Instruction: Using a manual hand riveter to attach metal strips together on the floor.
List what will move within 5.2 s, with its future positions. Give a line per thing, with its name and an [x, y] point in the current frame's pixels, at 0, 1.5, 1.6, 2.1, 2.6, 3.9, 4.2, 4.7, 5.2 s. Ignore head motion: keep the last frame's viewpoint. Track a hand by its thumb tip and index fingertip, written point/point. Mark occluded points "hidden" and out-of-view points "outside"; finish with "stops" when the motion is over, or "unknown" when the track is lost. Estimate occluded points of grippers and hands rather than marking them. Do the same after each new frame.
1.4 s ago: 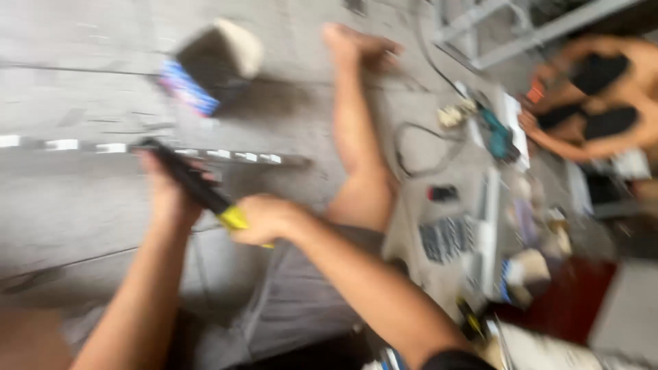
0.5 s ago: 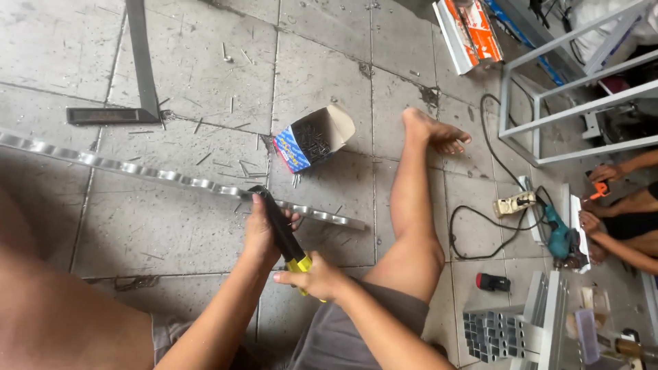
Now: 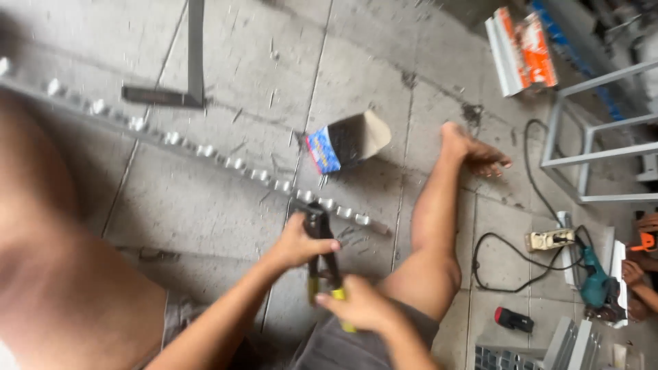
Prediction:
hand riveter with yellow grips: [323, 257] [315, 267] [316, 272] [313, 288] [315, 288] [287, 215] [288, 216] [332, 230] [325, 225]
long metal strip with wavy band: [195, 152] [195, 152] [195, 152] [195, 152] [195, 152] [195, 152] [186, 152] [202, 164] [204, 161]
small silver rivet: hidden [325, 220] [329, 223] [323, 244] [328, 247] hidden hidden hidden hidden
left hand: [336, 248]/[323, 238] [318, 276]/[311, 257] [317, 281]/[310, 264] [312, 291]/[307, 279] [310, 296]/[312, 279] [227, 196]/[212, 194] [232, 183]/[221, 174] [274, 207]/[267, 197] [303, 185]/[321, 194]
right hand: [325, 303]/[333, 304] [324, 222]/[323, 217] [328, 225]/[327, 220] [330, 250]/[323, 242] [331, 260]/[333, 251] [294, 218]/[277, 216] [294, 215]/[283, 224] [337, 227]/[331, 246] [327, 249]/[333, 251]

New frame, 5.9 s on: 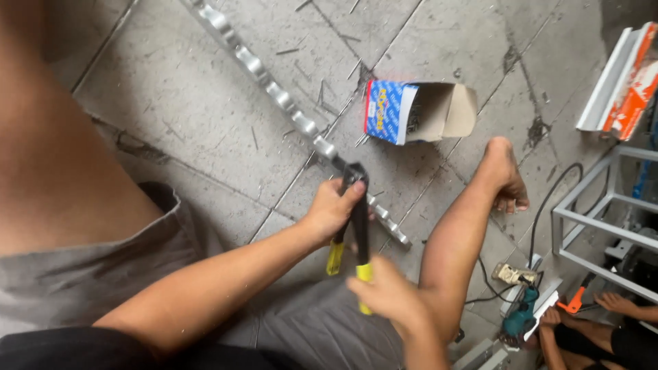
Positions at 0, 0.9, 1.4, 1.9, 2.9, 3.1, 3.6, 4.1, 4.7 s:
hand riveter with yellow grips: [355, 226] [361, 240] [357, 226] [359, 235] [350, 228] [347, 232] [374, 267] [365, 229] [357, 252]
long metal strip with wavy band: [262, 82] [251, 49] [248, 45] [253, 53] [241, 26] [236, 25] [270, 48] stops
left hand: [363, 186]/[359, 196] [372, 196]/[367, 210] [371, 192]/[368, 208] [370, 195]/[368, 211] [367, 192]/[363, 206] [370, 212]/[365, 219] [380, 309]/[389, 239] [368, 254]/[363, 209] [352, 267]/[348, 243]
right hand: [356, 284]/[355, 275] [357, 300]/[350, 286] [329, 260]/[333, 264] [350, 301]/[352, 292] [318, 263]/[325, 271] [312, 255]/[324, 264] [393, 355]/[392, 325] [415, 139]/[419, 134] [425, 207]/[420, 202]

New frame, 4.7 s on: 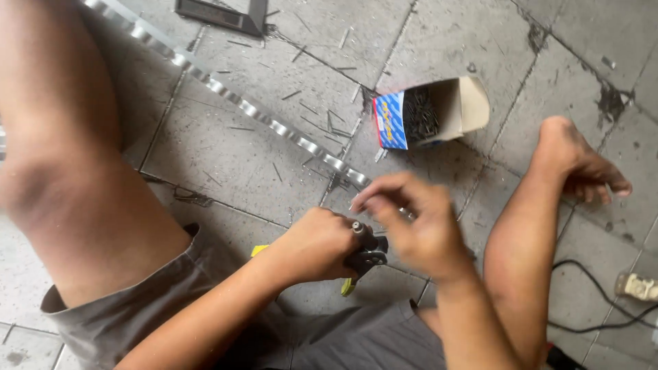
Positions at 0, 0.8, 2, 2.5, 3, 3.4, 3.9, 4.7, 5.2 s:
hand riveter with yellow grips: [355, 257] [350, 250] [354, 229] [376, 218] [366, 232] [364, 231] [362, 237] [364, 247] [366, 231]
long metal strip with wavy band: [216, 87] [216, 87] [216, 87] [224, 114] [212, 113] [220, 118] [218, 114] [225, 109] [243, 114]
left hand: [353, 272]/[342, 249] [378, 279]/[357, 250] [342, 189]/[353, 213] [346, 177]/[360, 205] [359, 197]/[369, 234] [355, 184]/[374, 211] [356, 187]/[369, 213] [359, 193]/[365, 220] [352, 188]/[375, 219]
right hand: [372, 194]/[365, 190] [382, 261]/[382, 206] [371, 264]/[367, 254] [399, 242]/[392, 252] [366, 281]/[373, 280] [356, 274]/[366, 281] [346, 282]/[344, 281] [375, 317]/[386, 296] [346, 275]/[361, 277]

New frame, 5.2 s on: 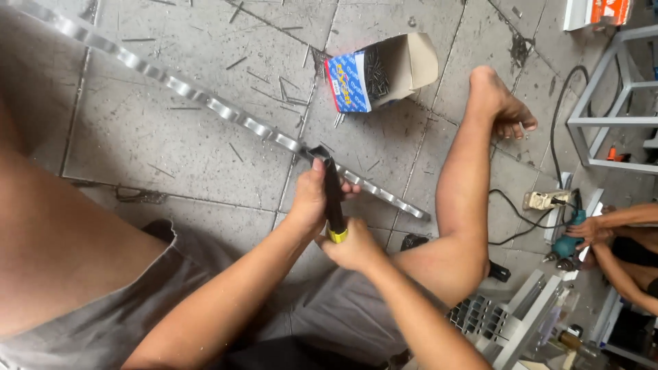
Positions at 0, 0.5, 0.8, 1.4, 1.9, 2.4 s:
hand riveter with yellow grips: [332, 197] [337, 213] [332, 210] [336, 221] [364, 260] [299, 189]
long metal strip with wavy band: [185, 90] [183, 104] [183, 101] [188, 106] stops
left hand: [314, 156]/[339, 184] [317, 159]/[340, 187] [315, 163]/[333, 189] [363, 197]/[351, 199] [366, 297]/[372, 228] [306, 219]/[296, 179]
right hand: [319, 242]/[333, 241] [341, 263]/[353, 264] [315, 258]/[326, 257] [317, 263]/[325, 266] [380, 353]/[372, 314] [372, 86]/[365, 79]

